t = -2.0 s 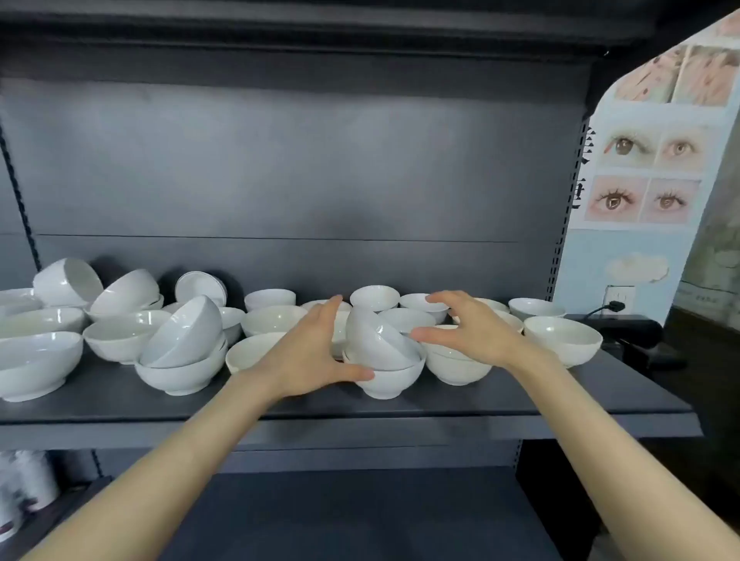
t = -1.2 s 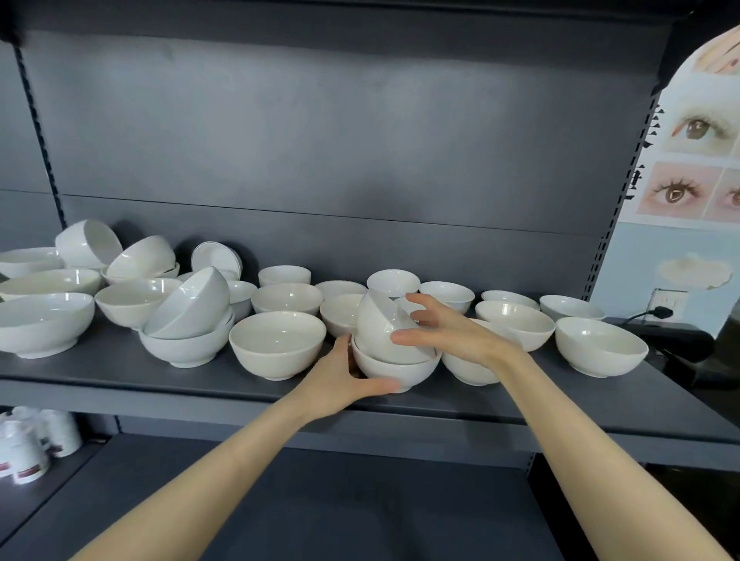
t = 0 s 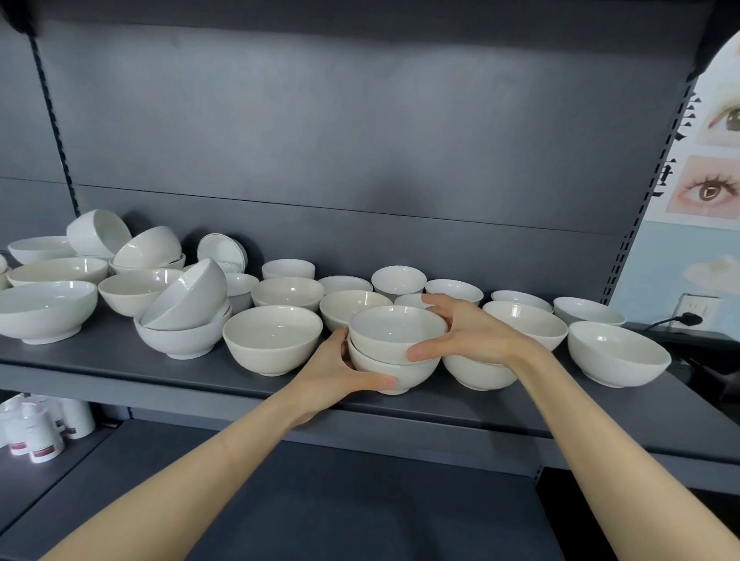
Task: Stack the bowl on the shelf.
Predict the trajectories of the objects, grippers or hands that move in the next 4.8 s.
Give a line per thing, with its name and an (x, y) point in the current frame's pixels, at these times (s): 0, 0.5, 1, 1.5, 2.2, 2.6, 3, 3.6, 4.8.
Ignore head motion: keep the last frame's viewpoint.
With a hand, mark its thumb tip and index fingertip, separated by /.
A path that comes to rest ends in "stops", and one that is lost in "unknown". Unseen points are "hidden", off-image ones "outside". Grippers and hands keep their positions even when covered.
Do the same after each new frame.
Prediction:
white ceramic bowl: (395, 333) (398, 322) (351, 267) (151, 218) (138, 236) (154, 250) (156, 259) (157, 266) (168, 265)
white ceramic bowl: (394, 370) (397, 361) (351, 317) (157, 266) (146, 275) (158, 288) (157, 297) (159, 301) (174, 296)
white ceramic bowl: (185, 296) (185, 296) (185, 296) (185, 296) (185, 296) (185, 296) (185, 296) (168, 320) (178, 319)
left hand: (398, 386)/(382, 331) (400, 376)/(381, 327) (351, 327)/(325, 276) (157, 284)/(148, 233) (142, 292)/(140, 249) (148, 297)/(163, 256) (152, 316)/(168, 261) (134, 318)/(168, 269) (153, 297)/(166, 261)
right hand: (410, 351)/(414, 305) (406, 335)/(414, 283) (364, 276)/(383, 217) (173, 234)/(191, 211) (150, 253)/(174, 225) (164, 268)/(187, 239) (160, 275)/(184, 245) (163, 284)/(184, 256) (170, 273)/(200, 252)

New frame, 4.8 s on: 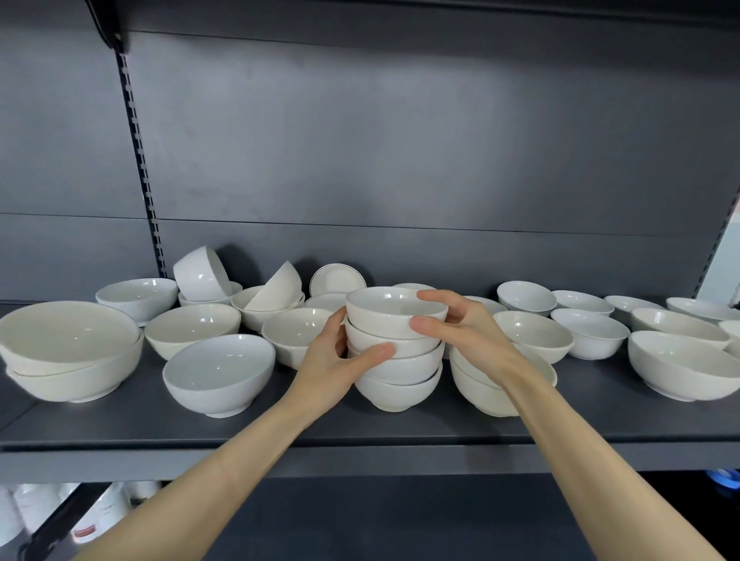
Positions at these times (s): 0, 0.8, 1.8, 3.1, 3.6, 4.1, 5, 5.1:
white ceramic bowl: (219, 374) (219, 374) (219, 374) (219, 374) (203, 342) (348, 247) (396, 292) (397, 293)
left hand: (392, 348)/(370, 304) (398, 369)/(378, 308) (396, 366)/(357, 340) (187, 427)/(184, 364) (171, 378)/(164, 319) (328, 286)/(306, 226) (388, 329)/(373, 285) (388, 328)/(372, 287)
right hand: (410, 320)/(413, 292) (411, 325)/(418, 289) (415, 317)/(426, 296) (221, 396)/(248, 360) (218, 364)/(236, 341) (369, 255)/(387, 239) (423, 304)/(434, 291) (426, 306)/(435, 294)

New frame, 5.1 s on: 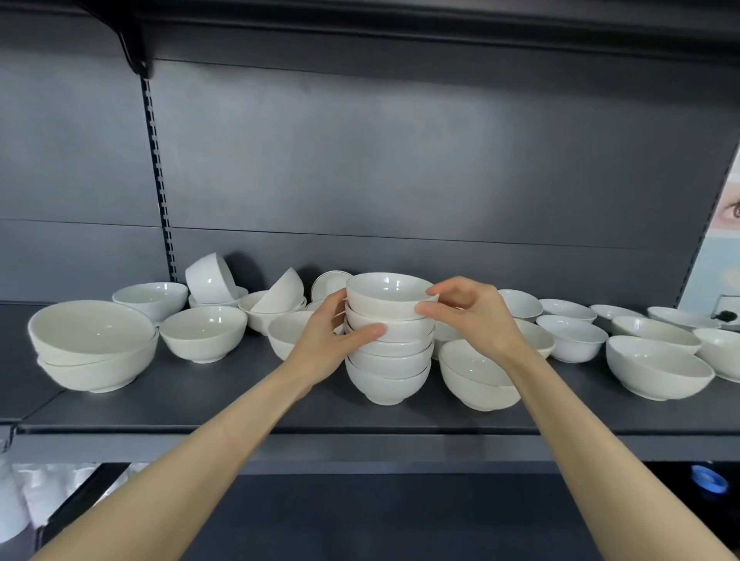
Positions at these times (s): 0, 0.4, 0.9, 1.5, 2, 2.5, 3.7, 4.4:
white ceramic bowl: (391, 329) (391, 329) (391, 329) (391, 329) (390, 326) (390, 325) (349, 276) (134, 201)
white ceramic bowl: (390, 348) (390, 348) (390, 348) (390, 348) (388, 345) (389, 345) (349, 297) (138, 223)
white ceramic bowl: (390, 365) (390, 365) (390, 365) (390, 365) (390, 364) (389, 364) (350, 318) (139, 243)
white ceramic bowl: (388, 387) (388, 387) (388, 387) (388, 387) (392, 389) (392, 388) (355, 346) (138, 268)
white ceramic bowl: (391, 295) (393, 295) (392, 296) (392, 296) (392, 295) (391, 295) (349, 242) (125, 167)
left hand: (382, 326)/(368, 289) (382, 326)/(370, 291) (368, 323)/(355, 299) (376, 372)/(348, 316) (392, 385)/(386, 328) (396, 389)/(390, 328) (354, 344)/(341, 291) (135, 265)/(134, 219)
right hand: (416, 306)/(424, 296) (415, 303)/(423, 293) (411, 289)/(417, 271) (398, 316)/(424, 260) (392, 323)/(417, 282) (395, 319)/(414, 285) (357, 268)/(371, 239) (124, 191)/(169, 172)

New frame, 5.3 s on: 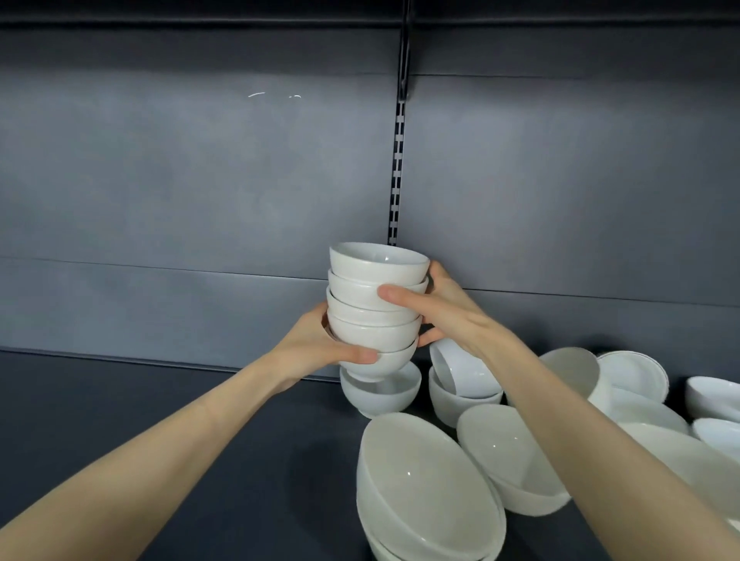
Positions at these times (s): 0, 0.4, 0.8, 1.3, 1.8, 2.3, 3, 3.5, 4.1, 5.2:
white ceramic bowl: (376, 293) (385, 302) (381, 313) (381, 322) (382, 332) (383, 332) (385, 335) stops
white ceramic bowl: (373, 313) (381, 322) (377, 332) (378, 342) (379, 351) (380, 351) (383, 353) stops
white ceramic bowl: (373, 335) (380, 342) (376, 351) (377, 360) (378, 370) (380, 370) stops
white ceramic bowl: (378, 362) (379, 367) (378, 374) (380, 381) (384, 389) stops
white ceramic bowl: (379, 261) (389, 271) (386, 282) (386, 292) (386, 301) (385, 301) (390, 304) stops
left hand: (373, 361)/(369, 310) (376, 367)/(374, 311) (372, 373)/(373, 320) (372, 382)/(373, 326) (374, 391)/(374, 335) (377, 391)/(375, 334) (378, 393)/(373, 338) (380, 392)/(372, 341) (357, 378)/(350, 363) (384, 389)/(367, 330)
right hand: (380, 290)/(402, 264) (384, 296)/(412, 272) (379, 306)/(409, 281) (378, 315)/(408, 290) (379, 327)/(409, 298) (376, 328)/(398, 299) (379, 334)/(401, 326) (379, 332)/(402, 325) (401, 339)/(425, 332) (488, 403)/(480, 353)

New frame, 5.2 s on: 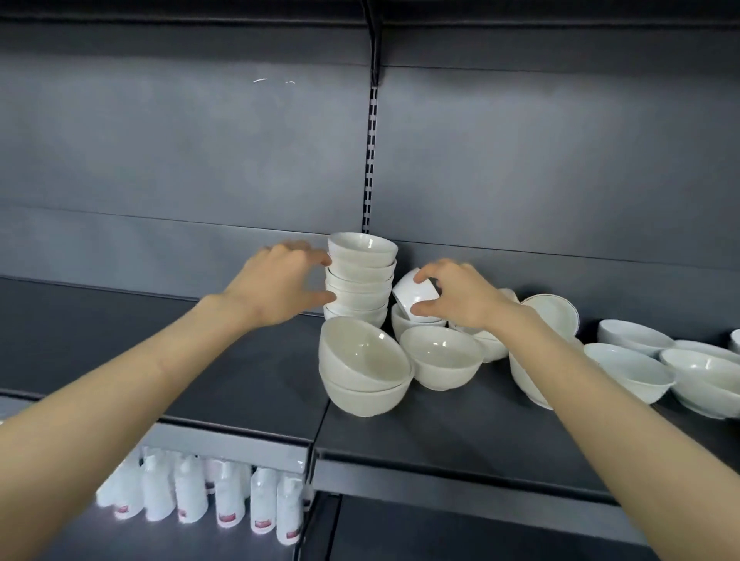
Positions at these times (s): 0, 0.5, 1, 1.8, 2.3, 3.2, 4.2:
cream ceramic bowl: (364, 353) (364, 353) (354, 353) (362, 357) (362, 356) (450, 311) (424, 330)
cream ceramic bowl: (363, 397) (363, 397) (363, 397) (361, 396) (358, 396) (448, 345) (422, 361)
left hand: (335, 286)/(329, 252) (339, 376)/(319, 320) (352, 412)/(344, 352) (349, 412)/(343, 354) (345, 420)/(346, 362) (452, 357)/(426, 311) (421, 374)/(409, 337)
right hand: (410, 306)/(412, 276) (382, 366)/(392, 340) (369, 385)/(364, 381) (375, 388)/(381, 358) (380, 379)/(391, 364) (480, 325)/(489, 312) (451, 347)/(458, 335)

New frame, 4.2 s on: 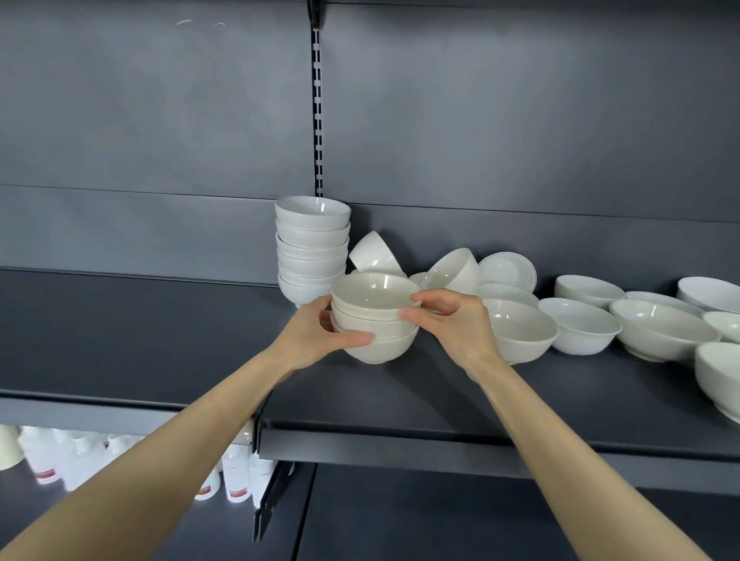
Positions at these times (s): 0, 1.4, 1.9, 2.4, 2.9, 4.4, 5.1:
cream ceramic bowl: (376, 294) (363, 300) (418, 268) (524, 257) (526, 279) (522, 295) (529, 276)
cream ceramic bowl: (375, 325) (360, 330) (413, 301) (517, 291) (523, 311) (517, 327) (522, 311)
cream ceramic bowl: (377, 348) (350, 357) (406, 328) (536, 311) (566, 330) (546, 349) (551, 338)
cream ceramic bowl: (520, 330) (520, 330) (520, 330) (520, 330) (520, 330) (513, 363) (516, 352)
left hand: (371, 337)/(360, 302) (356, 351)/(342, 304) (407, 323)/(390, 271) (516, 306)/(493, 257) (529, 328)/(496, 283) (517, 372)/(492, 314) (530, 363)/(504, 306)
right hand: (400, 309)/(408, 296) (383, 325)/(391, 298) (442, 299)/(457, 261) (554, 288)/(564, 252) (558, 308)/(558, 271) (553, 337)/(560, 293) (557, 320)/(558, 278)

